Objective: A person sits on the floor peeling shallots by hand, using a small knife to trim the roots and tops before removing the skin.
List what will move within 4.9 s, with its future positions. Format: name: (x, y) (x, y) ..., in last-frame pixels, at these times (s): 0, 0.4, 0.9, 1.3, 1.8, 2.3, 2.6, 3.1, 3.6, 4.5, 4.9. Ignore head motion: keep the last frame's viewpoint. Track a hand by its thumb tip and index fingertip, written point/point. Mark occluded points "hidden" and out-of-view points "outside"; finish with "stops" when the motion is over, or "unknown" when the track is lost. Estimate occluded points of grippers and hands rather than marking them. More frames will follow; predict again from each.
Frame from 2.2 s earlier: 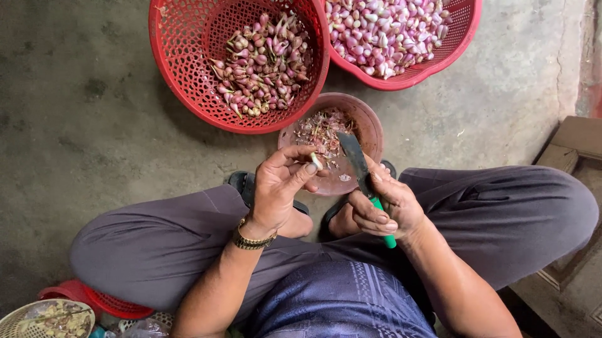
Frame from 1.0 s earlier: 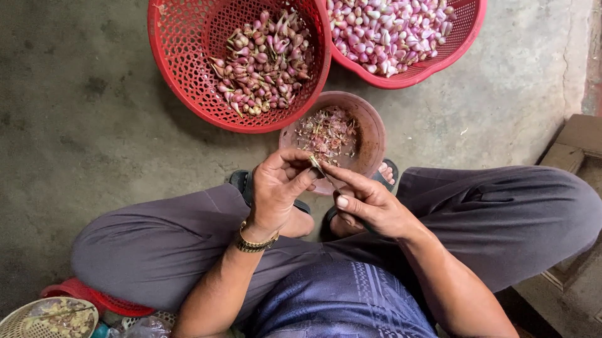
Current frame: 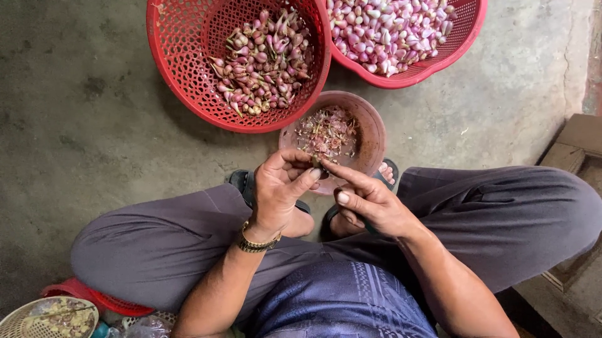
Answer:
green-handled knife: (342, 195) (343, 195) (346, 188) (343, 190) (345, 187) (349, 187) (359, 169) (372, 173) (369, 167) (374, 169) (369, 171)
small pale shallot: (316, 164) (317, 163) (319, 163) (322, 171) (325, 169) (321, 169) (319, 141) hidden hidden hidden hidden
dark purple shallot: hidden hidden hidden hidden hidden hidden hidden hidden hidden (300, 161) (317, 173)
left hand: (320, 169)/(308, 157) (321, 171)/(308, 158) (321, 169)/(312, 156) (323, 171)/(316, 156) (325, 173)/(314, 156) (322, 171)/(315, 165) (315, 142)/(313, 136) (246, 75)/(246, 73) (300, 127)/(309, 115) (305, 164)/(303, 153) (338, 182)/(335, 165)
right hand: (342, 198)/(324, 165) (341, 198)/(323, 166) (346, 193)/(330, 160) (343, 200)/(326, 155) (349, 196)/(332, 162) (348, 189)/(336, 155) (359, 160)/(360, 122) (354, 169)/(349, 178) (339, 174)/(343, 155) (349, 175)/(349, 176) (347, 172)/(344, 155)

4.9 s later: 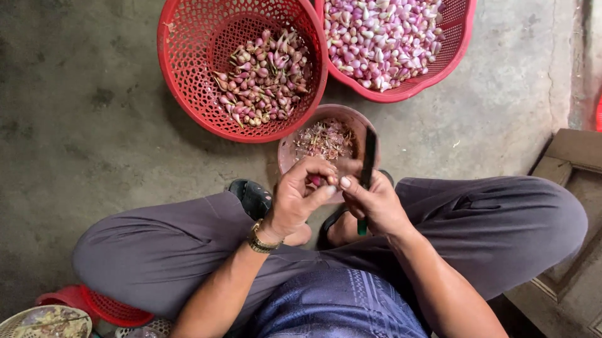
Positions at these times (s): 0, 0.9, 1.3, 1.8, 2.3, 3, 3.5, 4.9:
green-handled knife: (366, 178) (337, 196) (342, 196) (340, 195) (339, 196) (351, 188) (341, 196) (352, 192)
small pink shallot: (334, 181) (315, 170) (323, 176) (320, 174) (319, 172) (313, 163) (321, 176) hidden
dark purple shallot: (316, 179) (296, 176) (301, 182) (300, 177) (296, 178) (293, 175) (291, 180) (318, 171)
left hand: (336, 188)/(333, 172) (322, 179)/(316, 171) (327, 182)/(319, 175) (317, 173)/(318, 163) (323, 179)/(319, 168) (314, 165)/(320, 156) (327, 179)/(313, 172) (318, 175)/(317, 160)
right hand: (345, 179)/(341, 163) (339, 204)/(325, 170) (342, 199)/(327, 168) (339, 203)/(324, 168) (338, 207)/(324, 169) (348, 189)/(337, 156) (339, 202)/(325, 170) (345, 192)/(334, 154)

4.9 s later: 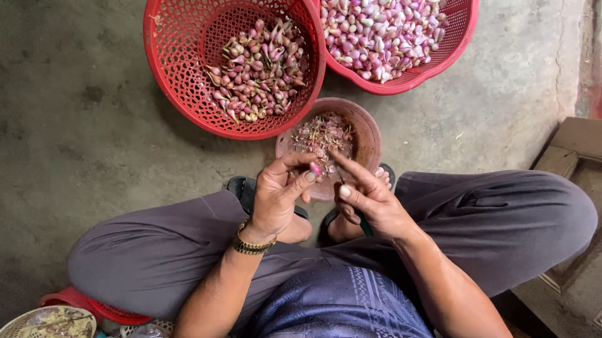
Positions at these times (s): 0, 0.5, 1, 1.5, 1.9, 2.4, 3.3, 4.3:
left hand: (314, 174)/(313, 158) (318, 178)/(313, 164) (319, 178)/(312, 168) (321, 175)/(315, 158) (312, 167)/(315, 156) (305, 167)/(306, 153) (319, 168)/(311, 158) (310, 161)/(309, 149)
right hand: (343, 191)/(331, 152) (341, 201)/(322, 169) (337, 202)/(321, 170) (341, 195)/(329, 164) (343, 189)/(332, 159) (345, 181)/(337, 151) (335, 196)/(324, 156) (340, 181)/(333, 151)

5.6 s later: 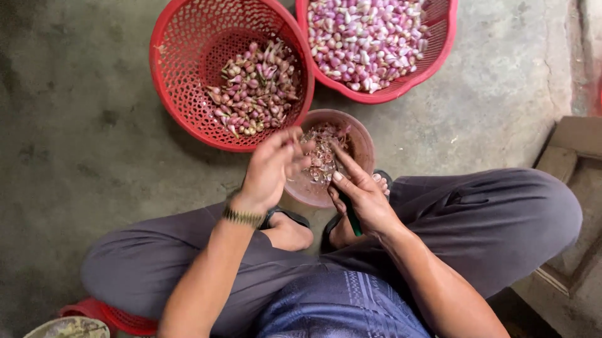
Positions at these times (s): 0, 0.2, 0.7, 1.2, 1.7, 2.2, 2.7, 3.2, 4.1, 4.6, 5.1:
green-handled knife: (342, 188) (331, 191) (319, 198) (317, 200) (320, 198) (324, 195) (333, 183) (326, 193) (329, 186) (324, 191) (324, 191)
pink-purple shallot: hidden (288, 170) (296, 178) (296, 176) (300, 178) (304, 178) (303, 172) (305, 174) (299, 174) (304, 176) (300, 173)
left hand: (292, 144)/(301, 132) (292, 177)/(291, 161) (300, 186)/(296, 169) (299, 181)/(295, 166) (302, 186)/(294, 174) (306, 180)/(303, 170) (300, 175)/(299, 167) (299, 178)/(295, 170) (299, 176)/(299, 162) (306, 180)/(297, 161) (300, 183)/(295, 176)
right hand: (337, 174)/(333, 142) (328, 190)/(317, 158) (318, 200)/(301, 170) (317, 208)/(305, 170) (319, 207)/(305, 173) (323, 198)/(311, 175) (330, 184)/(322, 157) (329, 197)/(314, 166) (328, 189)/(318, 160) (322, 196)/(310, 167) (323, 196)/(313, 167)

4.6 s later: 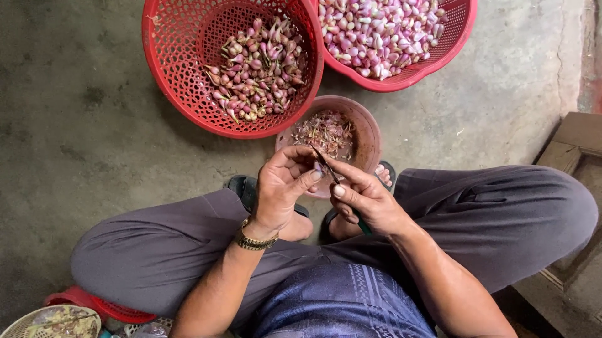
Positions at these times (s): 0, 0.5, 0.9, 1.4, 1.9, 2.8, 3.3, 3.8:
green-handled knife: (339, 185) (340, 185) (353, 179) (350, 181) (343, 183) (330, 195) (332, 194) (338, 189)
pink-purple shallot: (318, 168) (315, 165) (315, 149) hidden hidden hidden hidden hidden
pale lilac shallot: hidden hidden hidden hidden (234, 88) (310, 168) (309, 170) (318, 172)
left hand: (321, 172)/(311, 151) (315, 175)/(309, 168) (311, 150)/(313, 147) (249, 94)/(248, 90) (245, 90)/(244, 85) (308, 175)/(305, 160) (312, 178)/(306, 166) (320, 179)/(313, 167)
right hand: (336, 190)/(325, 158) (337, 190)/(328, 159) (348, 167)/(345, 136) (342, 173)/(339, 141) (338, 177)/(332, 146) (331, 203)/(317, 165) (333, 206)/(317, 170) (338, 193)/(321, 167)

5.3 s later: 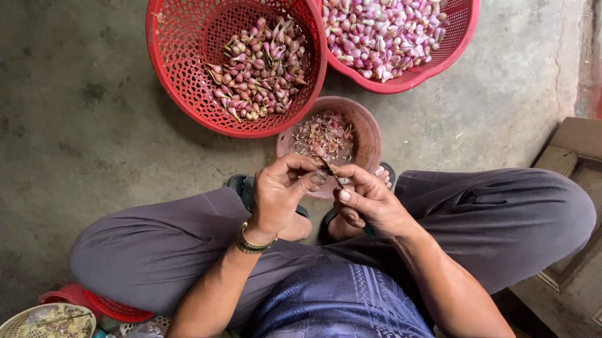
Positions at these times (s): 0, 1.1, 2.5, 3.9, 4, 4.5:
green-handled knife: (342, 190) (345, 189) (348, 181) (338, 198) stops
left hand: (321, 174)/(316, 168) (318, 174)/(316, 163) (257, 96)/(258, 95) (306, 182)/(302, 166) (306, 180)/(303, 164) (316, 185)/(306, 170)
right hand: (342, 193)/(329, 170) (346, 197)/(333, 165) (346, 174)/(335, 151) (335, 205)/(319, 164) (332, 214)/(317, 172) (333, 208)/(317, 174)

